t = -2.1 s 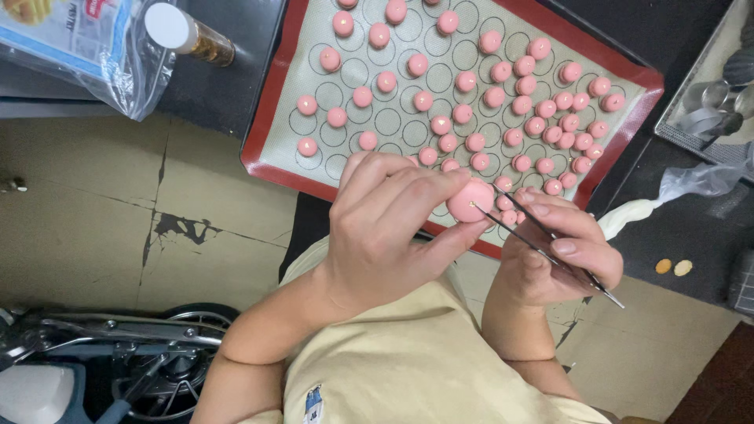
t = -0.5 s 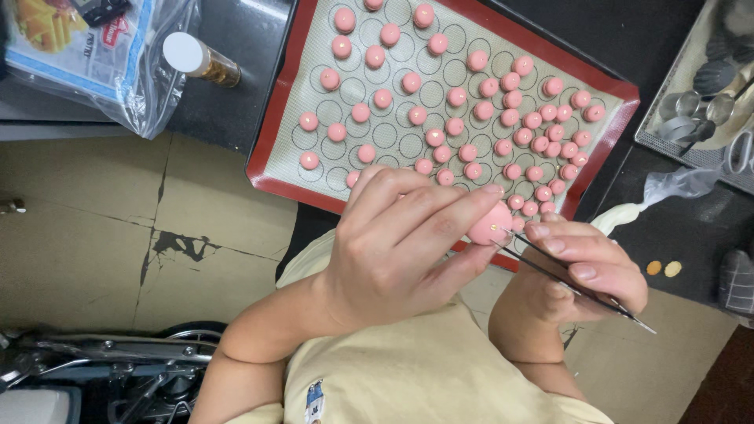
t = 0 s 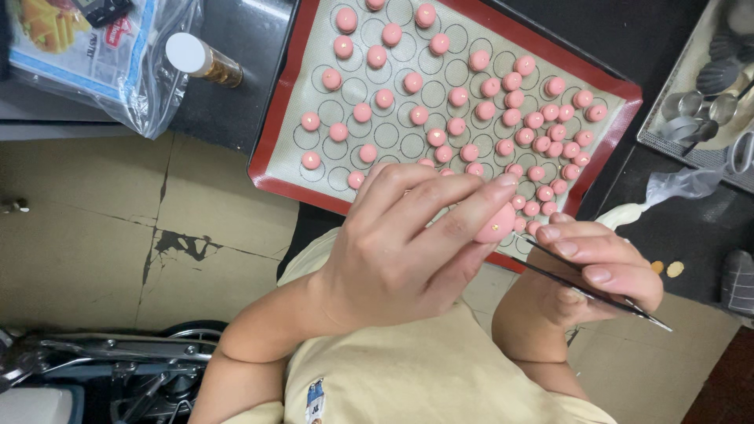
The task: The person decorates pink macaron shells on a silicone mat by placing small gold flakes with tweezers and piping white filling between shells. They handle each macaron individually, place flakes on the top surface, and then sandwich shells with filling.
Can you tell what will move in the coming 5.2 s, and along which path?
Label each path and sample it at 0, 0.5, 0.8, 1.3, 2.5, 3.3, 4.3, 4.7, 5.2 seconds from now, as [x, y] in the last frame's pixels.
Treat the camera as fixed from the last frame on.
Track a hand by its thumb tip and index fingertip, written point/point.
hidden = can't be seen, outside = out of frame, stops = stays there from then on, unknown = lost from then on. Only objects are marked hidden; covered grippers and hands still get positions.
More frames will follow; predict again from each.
black tweezers: [589, 287] [589, 298] [590, 294] [584, 287] [586, 289] [607, 278] [662, 232] [645, 211] [631, 209]
piping bag of white filling: [636, 210] [636, 210] [636, 210] [636, 210] [636, 210] [636, 210] [636, 210] [636, 210] [647, 227]
pink macaron: [495, 223] [508, 233] [506, 234] [493, 224] [494, 237] [492, 244] [469, 240] [411, 213] [548, 252]
left hand: [488, 233]/[509, 182] [492, 241]/[524, 192] [491, 243]/[521, 192] [485, 244]/[517, 213] [490, 245]/[500, 211] [487, 254]/[497, 216] [454, 264]/[470, 212] [418, 234]/[419, 186] [536, 273]/[558, 228]
right hand: [566, 296]/[597, 267] [559, 299]/[588, 273] [569, 300]/[596, 271] [567, 298]/[592, 265] [564, 298]/[579, 258] [585, 285]/[593, 244] [608, 244]/[603, 215] [608, 201]/[635, 193] [647, 221]/[646, 212]

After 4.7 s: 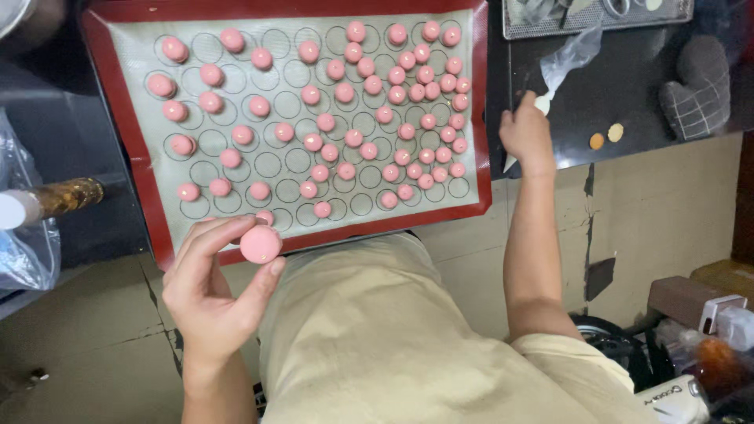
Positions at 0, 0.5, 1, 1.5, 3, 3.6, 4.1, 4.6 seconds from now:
piping bag of white filling: [544, 102] [553, 110] [556, 207] [516, 212] [542, 115] stops
pink macaron: [260, 244] [382, 219] [404, 244] [386, 259] [158, 268] [176, 228] [172, 226] [161, 224]
left hand: [285, 256]/[250, 218] [390, 240]/[370, 196] [413, 265]/[399, 214] [399, 275]/[376, 231] [165, 276]/[143, 258] [186, 237]/[160, 218] [181, 232]/[158, 215] [173, 231]/[149, 209]
right hand: [507, 105]/[526, 85] [551, 105]/[550, 95] [689, 169]/[645, 182] [674, 196]/[608, 203] [335, 39]/[332, 31] [184, 14]/[176, 13] [202, 17]/[185, 15] [182, 20]/[163, 9]

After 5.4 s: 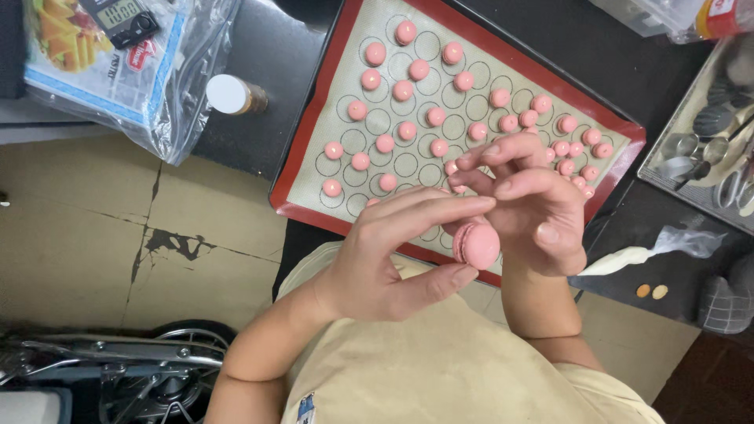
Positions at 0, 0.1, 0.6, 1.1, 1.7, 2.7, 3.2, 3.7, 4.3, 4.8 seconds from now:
black tweezers: hidden hidden hidden hidden hidden hidden hidden hidden [584, 257] [616, 243]
pink macaron: [476, 244] [481, 251] [494, 276] [497, 288] [495, 301] [495, 296] [356, 131] [383, 116] stops
left hand: [467, 270]/[477, 208] [473, 275]/[482, 215] [485, 296]/[490, 247] [491, 307]/[491, 257] [483, 319]/[495, 273] [484, 313]/[495, 267] [364, 145]/[353, 113] [373, 127]/[381, 108] [373, 97]/[381, 85] [389, 99]/[395, 78]
right hand: [547, 233]/[503, 193] [555, 244]/[510, 203] [559, 318]/[520, 262] [546, 333]/[521, 270] [551, 363]/[521, 287] [524, 356]/[525, 288] [566, 213]/[572, 213] [643, 244]/[636, 244] [605, 229]/[604, 241] [654, 222]/[631, 232]

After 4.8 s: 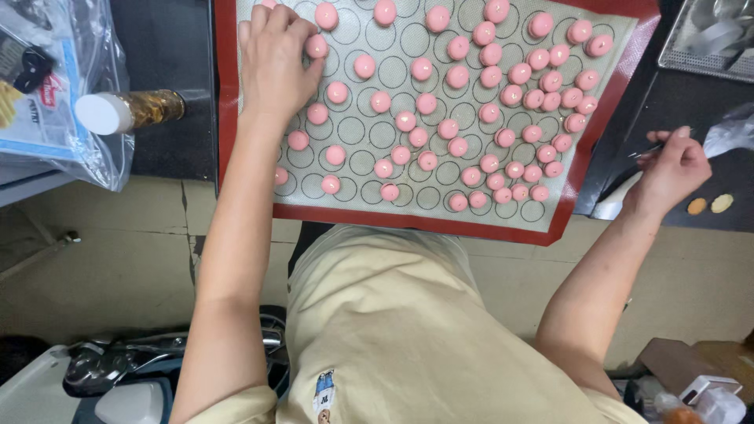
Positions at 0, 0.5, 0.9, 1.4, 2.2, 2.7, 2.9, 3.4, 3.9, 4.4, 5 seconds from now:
black tweezers: [648, 153] [686, 221] [622, 266] [615, 265] [612, 251] [605, 239] [602, 234] [600, 237] [597, 245] [596, 252] [597, 260]
pink macaron: [316, 46] [457, 224] [445, 328] [433, 327] [428, 333] [422, 337] [420, 341] [414, 344] [411, 355] [400, 367] [394, 382]
left hand: [315, 59]/[312, 32] [458, 238]/[461, 193] [427, 339]/[458, 287] [415, 332]/[440, 285] [419, 330]/[449, 284] [422, 329]/[445, 284] [418, 328]/[443, 285] [420, 325]/[445, 283] [419, 330]/[440, 289] [418, 333]/[439, 295] [417, 336]/[438, 298]
right hand: [691, 117]/[662, 137] [714, 250]/[723, 186] [618, 310]/[614, 240] [602, 301]/[608, 233] [606, 281]/[609, 225] [599, 275]/[599, 224] [601, 267]/[596, 218] [589, 276]/[594, 221] [583, 279]/[592, 229] [584, 286]/[591, 237] [587, 290]/[594, 239]

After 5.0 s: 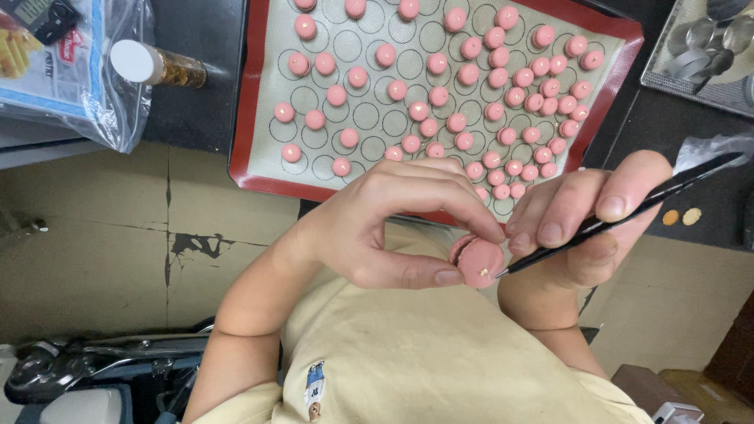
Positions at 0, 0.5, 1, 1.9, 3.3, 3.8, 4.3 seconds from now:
black tweezers: [620, 216] [626, 226] [643, 206] [631, 226] [583, 202] [664, 218] [693, 231]
pink macaron: [478, 261] [481, 266] [470, 198] [342, 34] hidden [343, 27] [343, 27]
pink macaron: [456, 122] [456, 122] [456, 122] [456, 122] [458, 120] [589, 186] [617, 202]
left hand: [455, 279]/[479, 240] [456, 284]/[481, 242] [449, 225]/[464, 171] [350, 53]/[344, 28] [446, 135]/[453, 107] [572, 215]/[578, 167] [594, 219]/[612, 181]
right hand: [612, 240]/[614, 201] [612, 257]/[619, 212] [662, 217]/[643, 195] [616, 229]/[628, 218] [582, 206]/[579, 192] [664, 229]/[659, 202] [693, 244]/[681, 220]

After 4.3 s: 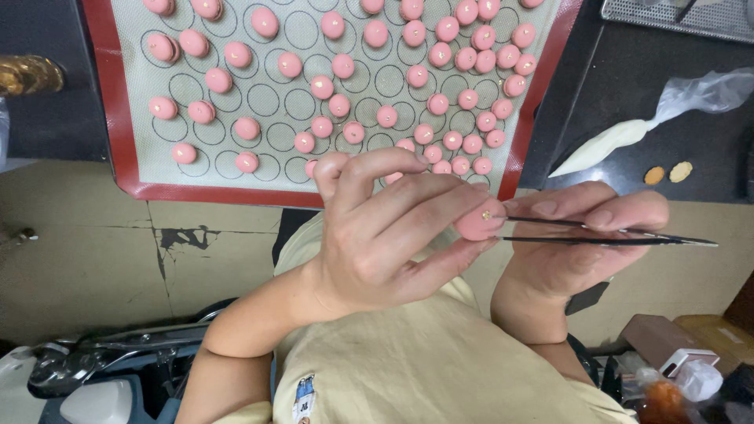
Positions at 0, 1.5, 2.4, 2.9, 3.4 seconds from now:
black tweezers: [607, 233] [690, 165] [608, 144] [603, 143] [618, 217]
pink macaron: [479, 219] [386, 99] [398, 74] stops
pink macaron: [465, 59] [465, 59] [467, 57] [511, 85] [542, 143]
left hand: [478, 231]/[478, 189] [392, 116]/[390, 72] [461, 65]/[463, 47] [506, 103]/[506, 60] [522, 182]/[535, 115]
right hand: [595, 256]/[602, 214] [694, 165]/[681, 156] [591, 129]/[597, 129] [620, 146]/[608, 128] [648, 234]/[612, 200]

